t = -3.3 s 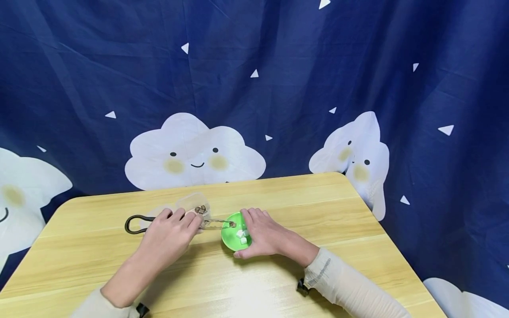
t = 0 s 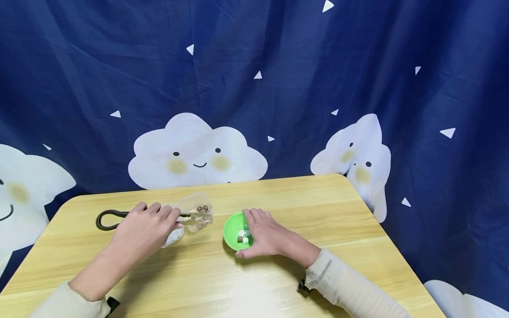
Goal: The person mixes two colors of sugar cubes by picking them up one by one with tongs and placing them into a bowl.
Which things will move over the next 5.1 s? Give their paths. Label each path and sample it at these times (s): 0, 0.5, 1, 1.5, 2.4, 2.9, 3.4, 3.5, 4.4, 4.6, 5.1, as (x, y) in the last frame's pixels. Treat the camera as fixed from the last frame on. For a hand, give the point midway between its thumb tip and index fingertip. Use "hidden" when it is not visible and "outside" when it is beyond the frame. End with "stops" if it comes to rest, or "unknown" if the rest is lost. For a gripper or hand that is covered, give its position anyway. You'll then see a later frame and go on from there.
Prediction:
metal tongs with black loop handle: (154, 219) (149, 214) (149, 211) (152, 206) (165, 196) (171, 196) (176, 197) (177, 197) (173, 198) (172, 199) (168, 200)
left hand: (172, 218) (166, 215) (165, 210) (165, 209) (172, 203) (177, 200) (181, 200) (181, 201) (179, 201) (177, 201) (174, 203)

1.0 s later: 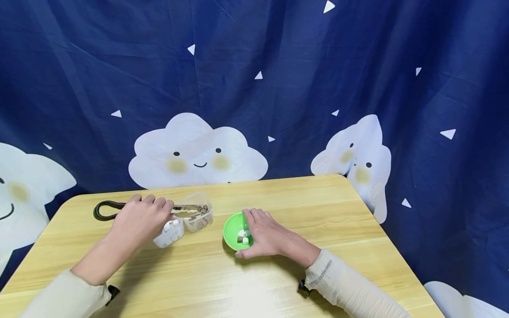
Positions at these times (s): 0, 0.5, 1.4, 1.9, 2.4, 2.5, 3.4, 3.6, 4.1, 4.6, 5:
metal tongs with black loop handle: (150, 211) (152, 206) (165, 196) (171, 196) (176, 196) (177, 197) (173, 198) (172, 199) (169, 199) (164, 202) (160, 206)
left hand: (166, 210) (165, 209) (173, 202) (177, 200) (181, 200) (181, 201) (179, 201) (177, 201) (174, 203) (169, 208) (166, 209)

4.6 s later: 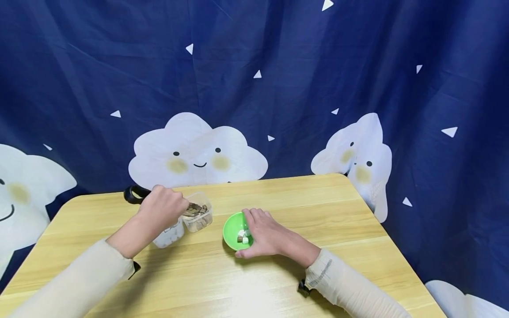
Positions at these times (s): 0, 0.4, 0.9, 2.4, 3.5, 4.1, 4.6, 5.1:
metal tongs with black loop handle: (163, 202) (159, 206) (157, 207) (148, 211) (155, 216) (168, 221) (176, 226) (184, 228)
brown sugar cube: hidden hidden (199, 208) (197, 202) (209, 205) (221, 212) (228, 218) (233, 222)
left hand: (169, 208) (165, 210) (166, 209) (164, 210) (171, 214) (185, 221) (191, 227) (201, 227)

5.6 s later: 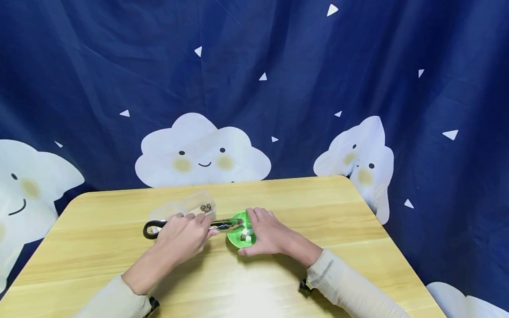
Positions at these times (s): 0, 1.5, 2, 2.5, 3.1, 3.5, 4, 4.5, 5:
metal tongs with black loop handle: (194, 226) (203, 226) (202, 223) (190, 216) (175, 208) (166, 203) (164, 200) (165, 197) (170, 195)
brown sugar cube: (240, 223) (247, 227) (249, 233) stops
left hand: (209, 227) (215, 230) (214, 228) (205, 218) (190, 213) (181, 207) (178, 204) (179, 201) (178, 193)

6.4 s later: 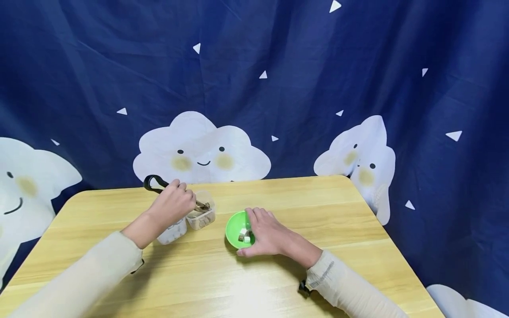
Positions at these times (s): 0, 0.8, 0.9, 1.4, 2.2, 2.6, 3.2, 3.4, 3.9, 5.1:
metal tongs with black loop handle: (177, 196) (169, 198) (168, 198) (161, 200) (153, 201) (156, 203) (168, 208) (172, 210) (181, 215) (193, 225)
brown sugar cube: hidden (204, 206) (204, 205) (203, 203) (207, 196) (212, 197) (222, 201) (226, 203) (233, 211) (240, 224)
left hand: (182, 198) (177, 198) (176, 198) (173, 202) (169, 203) (170, 205) (181, 208) (185, 210) (195, 217) (208, 225)

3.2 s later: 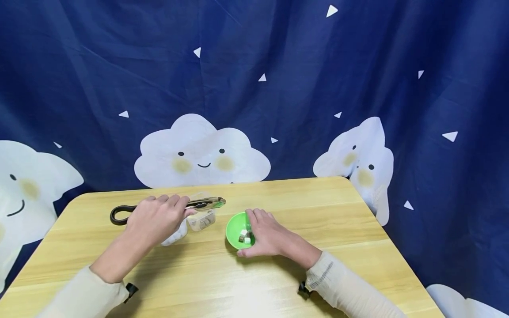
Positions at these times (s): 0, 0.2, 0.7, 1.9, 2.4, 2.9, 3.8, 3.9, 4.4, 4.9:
metal tongs with black loop handle: (169, 208) (173, 211) (182, 216) (193, 226) (194, 224) (192, 226) (188, 227) (187, 229) (177, 237) (172, 245)
brown sugar cube: (222, 201) (226, 203) (233, 211) (240, 225) (240, 236) stops
left hand: (182, 208) (186, 210) (195, 217) (209, 225) (209, 225) (208, 226) (205, 225) (204, 225) (193, 232) (189, 239)

